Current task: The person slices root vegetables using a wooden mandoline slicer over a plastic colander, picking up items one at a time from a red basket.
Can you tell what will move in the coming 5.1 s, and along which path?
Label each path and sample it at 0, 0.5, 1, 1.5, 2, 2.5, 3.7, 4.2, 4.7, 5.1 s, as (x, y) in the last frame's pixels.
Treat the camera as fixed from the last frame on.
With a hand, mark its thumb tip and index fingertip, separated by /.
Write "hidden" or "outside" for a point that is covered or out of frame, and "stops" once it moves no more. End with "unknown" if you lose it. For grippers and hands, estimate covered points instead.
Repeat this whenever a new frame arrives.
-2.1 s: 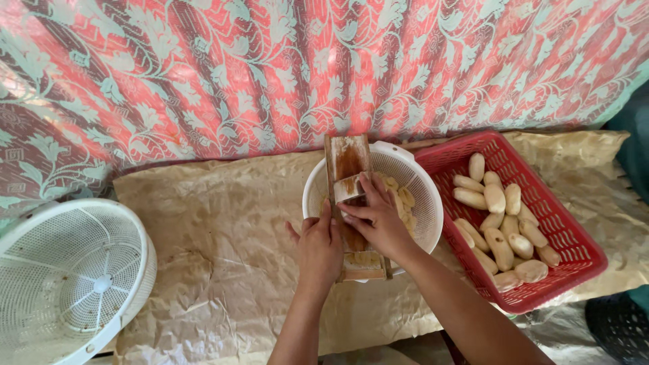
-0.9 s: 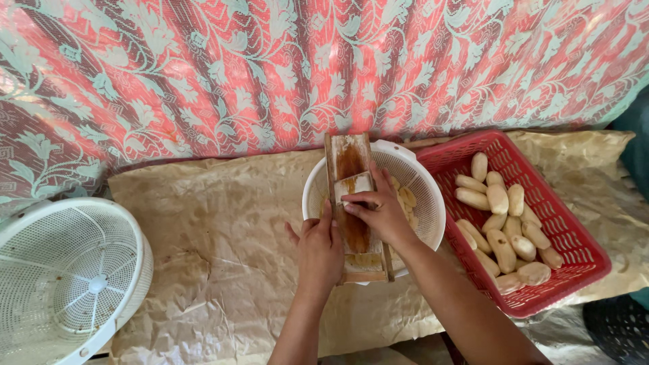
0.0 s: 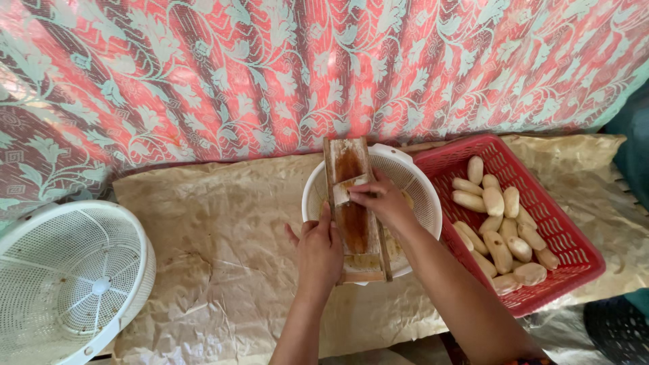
peeled pale vegetable: (493, 201) (493, 201) (493, 201) (492, 200) (431, 185) (360, 205) (363, 187) (361, 172) (356, 155) (361, 184)
right hand: (352, 197)/(351, 191) (354, 194)/(355, 186) (382, 128)/(380, 121) (467, 203)/(463, 190) (431, 178)/(425, 170) (355, 211)/(359, 175) (353, 196)/(369, 166) (349, 178)/(366, 154) (345, 160)/(365, 135) (352, 194)/(368, 169)

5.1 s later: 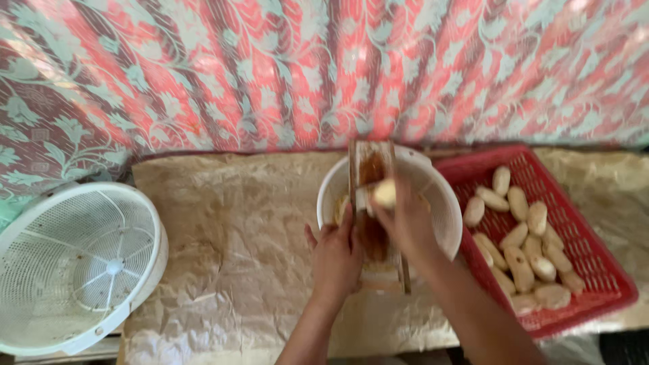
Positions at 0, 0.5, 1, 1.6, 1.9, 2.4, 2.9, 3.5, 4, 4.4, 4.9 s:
peeled pale vegetable: (384, 194) (390, 233) (386, 232) (389, 246) (374, 160) (377, 201) (382, 238) (384, 238) (373, 177) (378, 220) (374, 173)
right hand: (371, 202)/(390, 176) (373, 239)/(397, 213) (366, 237)/(386, 211) (370, 246)/(391, 222) (359, 164)/(380, 144) (370, 214)/(384, 188) (370, 248)/(384, 224) (371, 246)/(386, 223) (370, 185)/(375, 159) (368, 226)/(379, 208) (365, 178)/(376, 157)

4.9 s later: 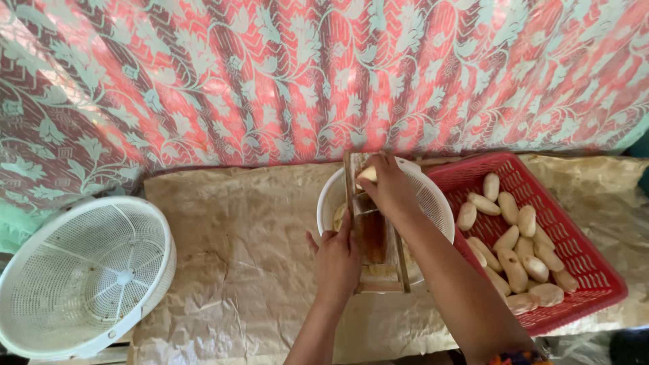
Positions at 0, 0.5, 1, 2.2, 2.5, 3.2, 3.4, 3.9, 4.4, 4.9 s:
peeled pale vegetable: (367, 175) (368, 176) (368, 189) (373, 204) (370, 191) (374, 229) (371, 209) (374, 241) (376, 232) (366, 187)
right hand: (359, 181)/(369, 160) (361, 179)/(370, 164) (365, 197)/(372, 179) (373, 214)/(377, 195) (367, 197)/(372, 179) (372, 241)/(376, 223) (368, 216)/(377, 200) (376, 253)/(376, 235) (377, 243)/(381, 224) (368, 196)/(369, 173)

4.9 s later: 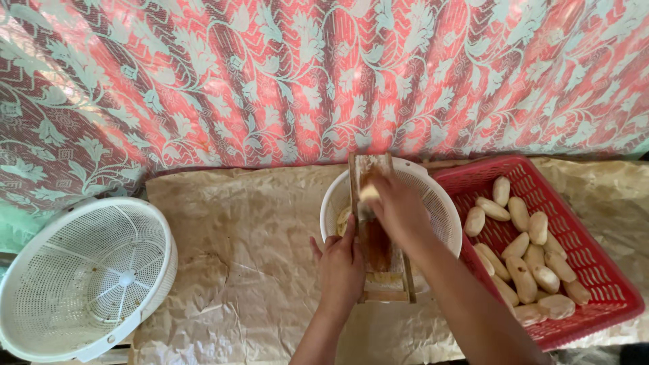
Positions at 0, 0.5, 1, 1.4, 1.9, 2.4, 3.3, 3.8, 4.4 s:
wooden mandoline slicer: (379, 228) (379, 227) (378, 227) (380, 226) (380, 223) (380, 228) (378, 225) (362, 204) (338, 191)
peeled pale vegetable: (369, 193) (368, 176) (368, 189) (381, 256) (379, 240) (375, 199) (374, 222) (384, 154) (379, 207)
left hand: (355, 242)/(350, 215) (355, 241)/(350, 216) (357, 239)/(352, 215) (360, 242)/(354, 217) (358, 243)/(353, 215) (357, 242)/(351, 216) (359, 242)/(354, 217) (342, 225)/(335, 195) (314, 202)/(313, 180)
right hand: (370, 202)/(372, 178) (367, 185)/(371, 167) (367, 195)/(370, 178) (378, 260)/(383, 240) (379, 251)/(383, 234) (380, 210)/(379, 187) (378, 232)/(381, 212) (386, 156)/(389, 144) (376, 215)/(381, 202)

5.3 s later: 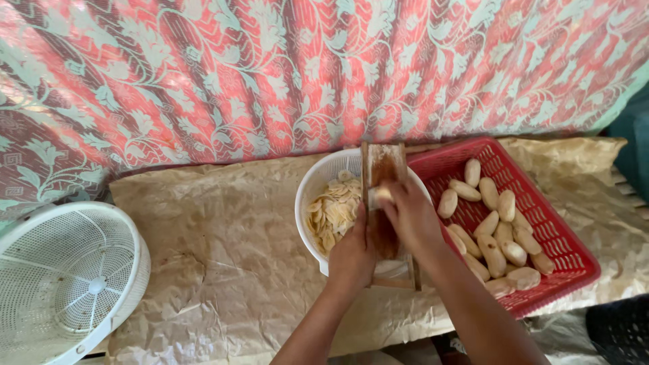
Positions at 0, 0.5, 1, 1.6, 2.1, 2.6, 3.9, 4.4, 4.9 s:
peeled pale vegetable: (382, 195) (383, 231) (386, 240) (387, 241) (381, 219) (376, 185) (381, 222) (376, 166) (385, 240)
right hand: (384, 203)/(384, 185) (387, 239)/(388, 214) (388, 243)/(391, 225) (386, 246)/(389, 226) (386, 227)/(384, 210) (385, 190)/(376, 170) (388, 233)/(381, 211) (383, 173)/(373, 154) (391, 247)/(383, 223)

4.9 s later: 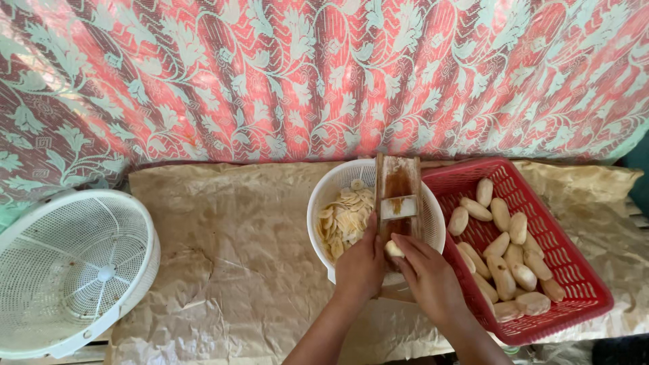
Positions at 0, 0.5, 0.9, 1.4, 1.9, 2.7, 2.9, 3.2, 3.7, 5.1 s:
peeled pale vegetable: (393, 248) (390, 228) (386, 174) (388, 192) (391, 228) (385, 187) (380, 199) (380, 221) (383, 248) (382, 199)
right hand: (398, 256)/(392, 231) (397, 238)/(392, 217) (389, 181)/(387, 162) (396, 200)/(390, 179) (398, 230)/(392, 228) (392, 191)/(383, 176) (389, 204)/(381, 186) (395, 233)/(383, 217) (386, 255)/(378, 236) (391, 203)/(387, 192)

